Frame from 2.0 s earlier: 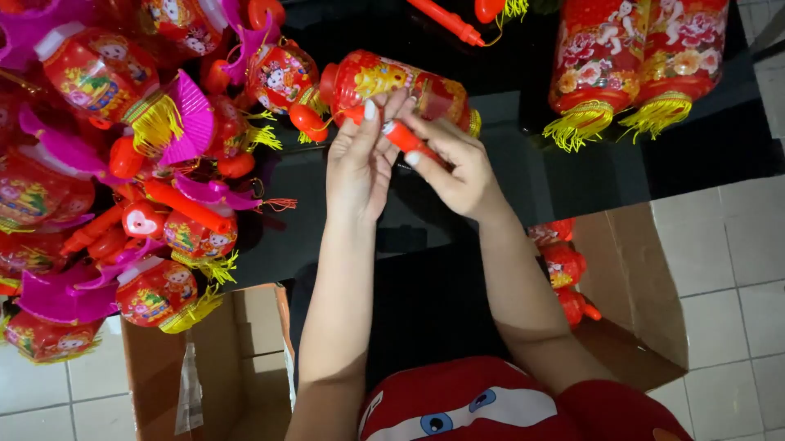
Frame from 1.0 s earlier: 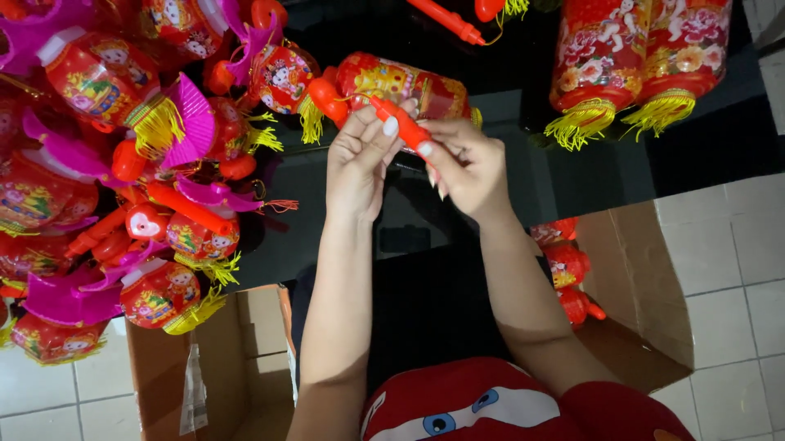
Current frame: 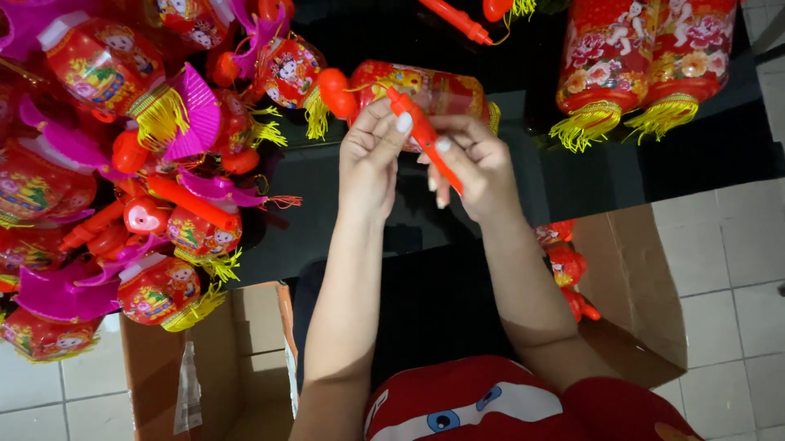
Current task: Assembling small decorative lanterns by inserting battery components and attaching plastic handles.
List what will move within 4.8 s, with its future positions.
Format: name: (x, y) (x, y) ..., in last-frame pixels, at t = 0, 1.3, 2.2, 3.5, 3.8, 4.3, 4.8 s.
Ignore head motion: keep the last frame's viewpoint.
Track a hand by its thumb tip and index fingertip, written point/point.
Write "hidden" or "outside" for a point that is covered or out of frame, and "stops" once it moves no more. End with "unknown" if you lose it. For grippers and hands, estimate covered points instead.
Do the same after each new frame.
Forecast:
red cylindrical lantern with yellow tassel: (420, 97) (420, 97) (501, 189) (416, 122) stops
red plastic handle tube: (430, 145) (434, 151) (766, 129) (506, 114) (507, 108) stops
left hand: (408, 123)/(403, 99) (425, 146)/(420, 117) (481, 263)/(469, 116) (408, 140)/(388, 101) stops
right hand: (439, 142)/(432, 125) (445, 150)/(423, 160) (616, 158)/outside (527, 101)/(486, 108) (530, 93)/(483, 105) (527, 102)/(483, 113) (525, 96)/(481, 103)

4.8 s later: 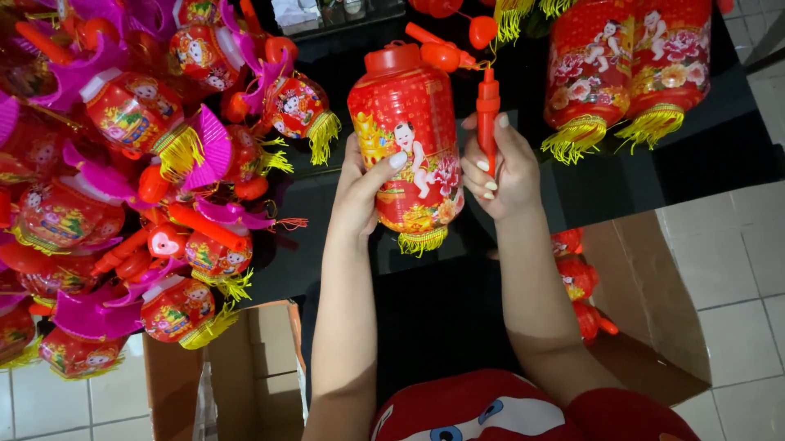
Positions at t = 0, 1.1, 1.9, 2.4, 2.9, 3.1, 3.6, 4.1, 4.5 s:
right hand: (504, 117)/(465, 125) (506, 112)/(465, 124) (506, 114)/(471, 143) (510, 114)/(466, 125) (510, 114)/(470, 128) (513, 111)/(474, 133) (517, 108)/(478, 120) (514, 116)/(473, 109) (509, 117)/(471, 124)

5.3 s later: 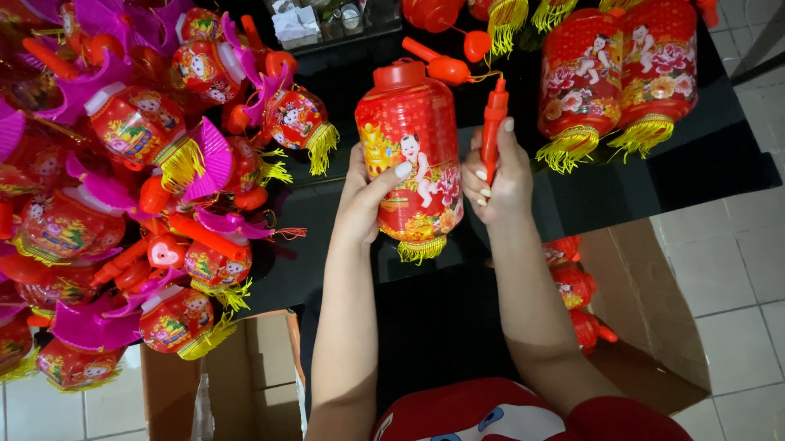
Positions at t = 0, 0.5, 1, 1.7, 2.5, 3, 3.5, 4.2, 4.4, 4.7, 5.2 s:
red cylindrical lantern with yellow tassel: (410, 157) (407, 156) (410, 157) (446, 154) (507, 121) (503, 125) (447, 138) (418, 168) (398, 143) (387, 127) (378, 159)
red plastic handle tube: (492, 135) (486, 133) (488, 131) (494, 171) hidden hidden (509, 126) (505, 172) (492, 157) (468, 165) (464, 162)
left hand: (403, 172)/(386, 141) (405, 171)/(382, 138) (406, 173)/(386, 140) (432, 194)/(407, 122) (416, 224)/(415, 221) (417, 194)/(414, 188) (453, 232)/(385, 119) (420, 236)/(370, 138) (367, 173)/(381, 138) (339, 136)/(380, 125) (398, 159)/(348, 161)
right hand: (515, 122)/(476, 143) (507, 123)/(464, 137) (507, 123)/(469, 139) (468, 171)/(469, 112) (570, 139)/(532, 103) (531, 162)/(532, 100) (449, 210)/(498, 114) (493, 192)/(467, 139) (496, 157)/(455, 113) (488, 122)/(433, 111) (452, 161)/(459, 119)

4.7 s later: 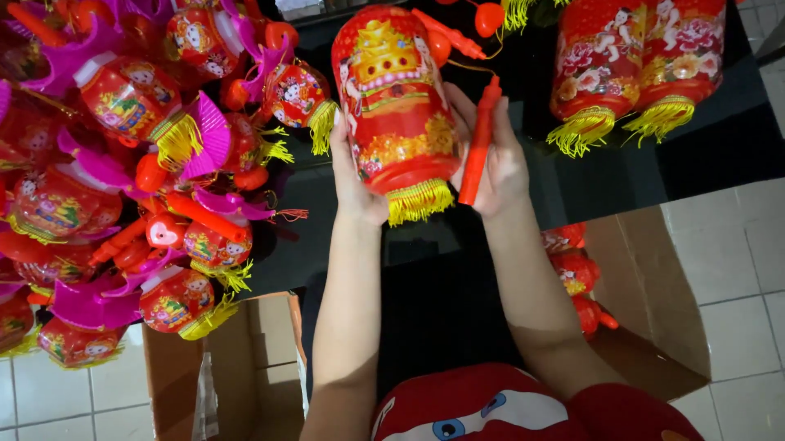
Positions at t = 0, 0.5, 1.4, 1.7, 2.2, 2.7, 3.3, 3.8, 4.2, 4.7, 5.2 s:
red cylindrical lantern with yellow tassel: (395, 104) (384, 141) (394, 184) stops
red plastic handle tube: (478, 147) (473, 144) (423, 146) (424, 136) (428, 137) (432, 140) (423, 148) (427, 150) (417, 149) (429, 159) (401, 217)
blue and white battery: hidden hidden hidden hidden hidden hidden hidden hidden hidden (375, 136) (375, 165)
left hand: (343, 114)/(387, 102) (404, 139)/(352, 141) (377, 128)/(378, 109) (381, 126)/(387, 108) (371, 128)/(379, 109) (364, 128)/(373, 106) (359, 131)/(370, 108) (360, 132)/(373, 109) (360, 129)/(377, 112) (350, 130)/(367, 118) (355, 132)/(376, 124)
right hand: (501, 101)/(443, 88) (461, 143)/(469, 98) (459, 148)/(451, 168) (462, 135)/(465, 165) (460, 141)/(461, 150) (450, 149)/(455, 155) (439, 163)/(451, 145) (442, 164)/(452, 144) (439, 167)/(440, 157) (451, 178)/(452, 169) (402, 224)/(399, 204)

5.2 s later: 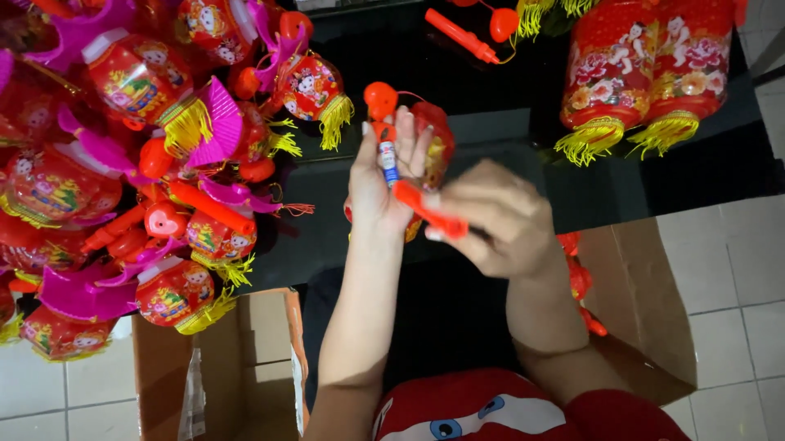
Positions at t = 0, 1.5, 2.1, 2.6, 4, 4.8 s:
red plastic handle tube: (429, 211) (488, 127) (507, 134) (422, 145) (442, 150) (442, 150)
blue and white battery: (388, 160) (473, 98) (397, 126) stops
left hand: (370, 125)/(392, 119) (383, 114)/(394, 102) (379, 119)/(388, 109) (370, 119)/(382, 108) (381, 123)/(383, 101) (389, 123)/(387, 99)
right hand: (430, 219)/(428, 198) (469, 113)/(471, 87) (519, 122)/(510, 103) (434, 167)/(436, 160) (438, 169)/(465, 137) (440, 164)/(463, 145)

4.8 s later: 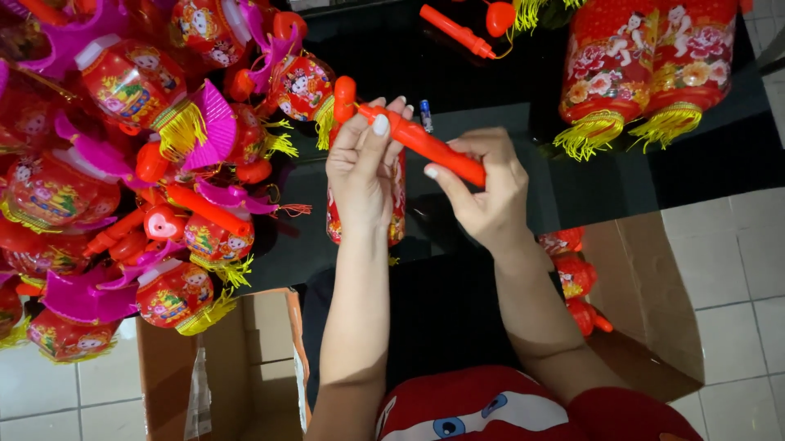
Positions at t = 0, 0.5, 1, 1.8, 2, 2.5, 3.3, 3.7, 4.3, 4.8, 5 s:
red cylindrical lantern with yellow tassel: (374, 190) (374, 190) (385, 193) (460, 116) (485, 107) (529, 96) (491, 89) (396, 118) (430, 152) (449, 163) (431, 133)
red plastic handle tube: (434, 149) (444, 157) (472, 128) (520, 126) (552, 124) (600, 104) (545, 110) (487, 118) (495, 177) (515, 189) (490, 144)
left hand: (381, 123)/(379, 99) (412, 139)/(403, 106) (428, 200)/(355, 124) (435, 199)/(385, 87) (444, 230)/(404, 107) (440, 209)/(445, 209) (437, 172)/(374, 92) (340, 144)/(373, 116) (435, 192)/(365, 98) (447, 223)/(378, 129) (417, 193)/(371, 108)
right hand: (432, 163)/(455, 144) (436, 167)/(446, 147) (481, 133)/(467, 132) (454, 178)/(467, 116) (479, 174)/(493, 102) (548, 138)/(538, 76) (479, 135)/(513, 97) (499, 118)/(458, 101) (463, 178)/(465, 142) (475, 182)/(475, 140) (476, 162)/(478, 106)

